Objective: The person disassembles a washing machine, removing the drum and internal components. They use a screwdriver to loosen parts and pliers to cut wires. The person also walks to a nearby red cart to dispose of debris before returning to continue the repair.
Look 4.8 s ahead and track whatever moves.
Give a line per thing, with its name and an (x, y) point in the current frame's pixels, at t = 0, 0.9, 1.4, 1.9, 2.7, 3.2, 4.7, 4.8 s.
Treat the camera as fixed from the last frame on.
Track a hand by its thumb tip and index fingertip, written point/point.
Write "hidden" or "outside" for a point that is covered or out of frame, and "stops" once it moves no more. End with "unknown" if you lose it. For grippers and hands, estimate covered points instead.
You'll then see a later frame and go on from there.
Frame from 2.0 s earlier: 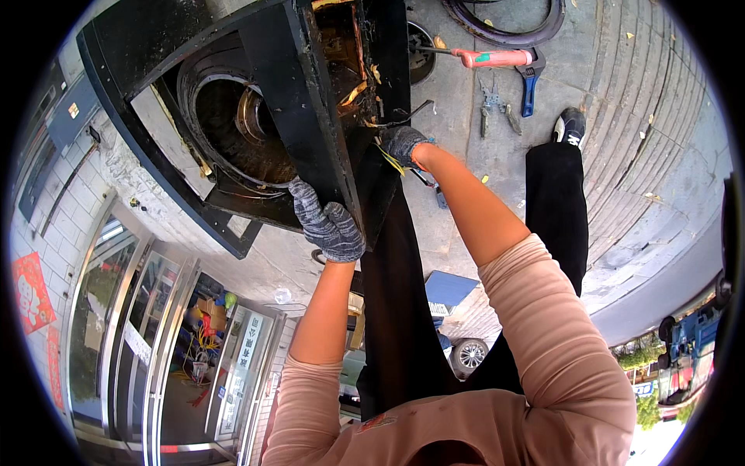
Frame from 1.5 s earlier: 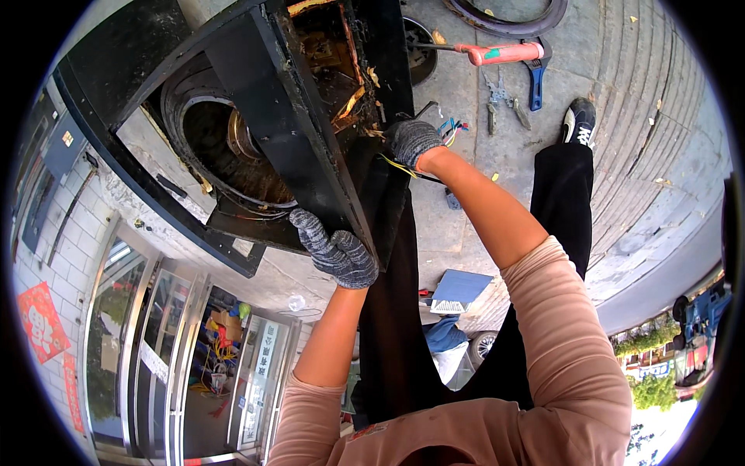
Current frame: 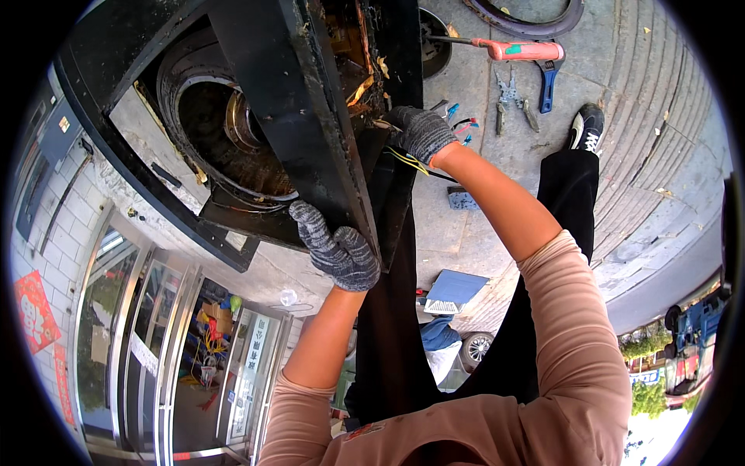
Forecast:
black metal appliance housing: hidden (276, 138) (274, 140) (262, 156) (280, 163) (270, 173) (282, 118) (276, 126)
bundle of colored wires: (419, 151) (412, 149) hidden hidden hidden (397, 177) (422, 156) (413, 159)
right hand: (394, 133)/(388, 117) (383, 124)/(389, 117) (413, 141)/(415, 132) (438, 143)/(438, 130) (433, 123)/(424, 110) (489, 113)/(474, 101) (391, 129)/(393, 128) (390, 130)/(392, 129)

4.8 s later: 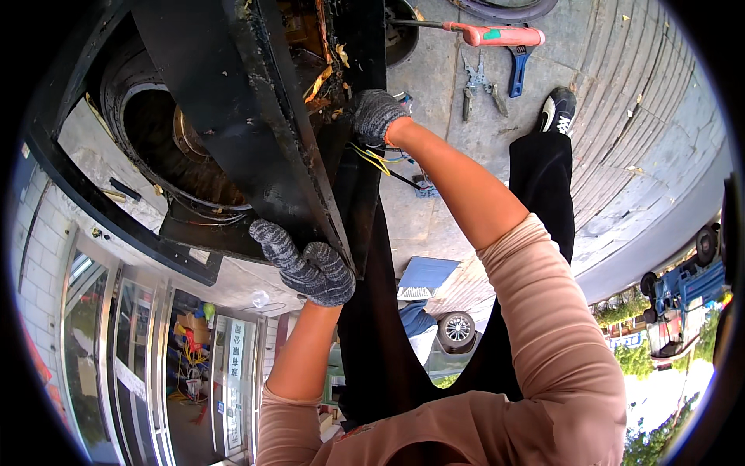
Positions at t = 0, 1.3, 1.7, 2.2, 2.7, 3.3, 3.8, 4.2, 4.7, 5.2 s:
black metal appliance housing: (227, 128) (236, 134) (279, 119) (287, 121) (283, 120) (284, 125) (292, 122) (296, 121) (296, 127) (292, 132)
greasy round electric motor: (189, 133) (189, 133) (189, 133) (196, 115) (170, 164) (181, 124) (167, 143) (192, 120) (190, 142) (186, 179)
left hand: (314, 247)/(264, 222) (322, 234)/(277, 214) (205, 157)/(153, 149) (211, 109)/(169, 98) (185, 174)/(147, 150) (199, 116)/(155, 107) (200, 97)/(183, 73) (232, 66)/(231, 65) (229, 84)/(229, 73) (183, 176)/(192, 165)
right hand: (354, 120)/(356, 118) (359, 106)/(356, 100) (371, 112)/(370, 100) (389, 115)/(388, 104) (392, 120)/(391, 108) (397, 116)/(396, 105) (393, 118)/(393, 106) (396, 118)/(395, 106) (394, 113)/(392, 99) (403, 111)/(401, 97)

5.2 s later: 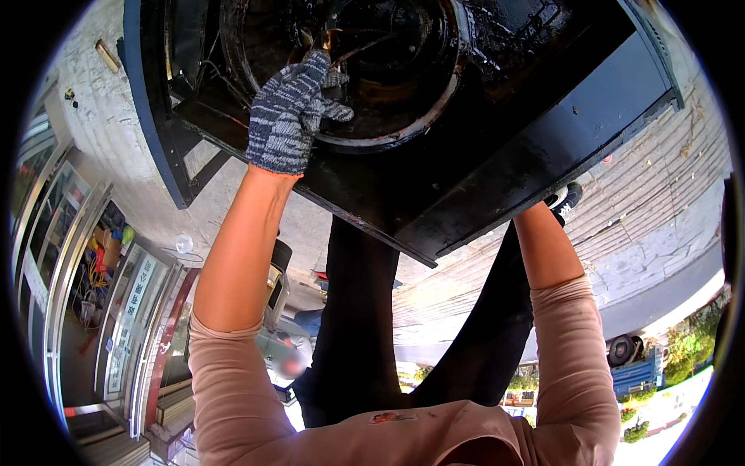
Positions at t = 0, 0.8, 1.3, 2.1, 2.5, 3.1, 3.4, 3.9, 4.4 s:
black metal appliance housing: (396, 105) (415, 86) (392, 93) (388, 104) (390, 103) (362, 32) stops
greasy round electric motor: (322, 72) (339, 67) (330, 61) (316, 75) (307, 80) (272, 105) (269, 108) (273, 118) (278, 123)
bundle of colored wires: hidden hidden hidden hidden hidden (485, 168) (462, 165) (453, 163) (463, 165)
left hand: (321, 66)/(329, 65) (292, 113)/(289, 73) (383, 38)/(385, 23) (334, 16)/(328, 14) (330, 37)/(321, 34) (288, 51)/(275, 50) (277, 61)/(273, 53) (288, 69)/(286, 56) (300, 75)/(290, 66)
right hand: (479, 144)/(477, 131) (475, 138)/(466, 126) (466, 148)/(466, 134) (482, 148)/(482, 141) (509, 129)/(502, 126) (512, 163)/(507, 146) (466, 116)/(461, 108) (456, 126)/(456, 119) (469, 128)/(467, 125)

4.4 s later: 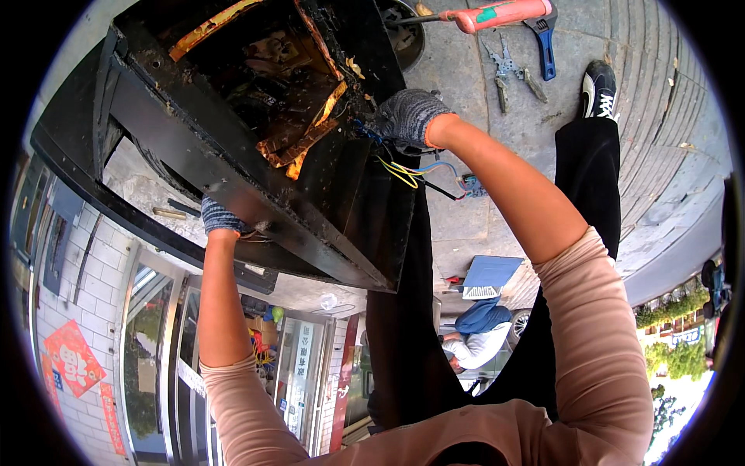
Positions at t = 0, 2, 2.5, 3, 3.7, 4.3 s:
right hand: (373, 128)/(384, 119) (377, 133)/(374, 129) (363, 136)/(366, 126) (362, 121)/(367, 114) (378, 134)/(362, 127) (370, 132)/(360, 130)

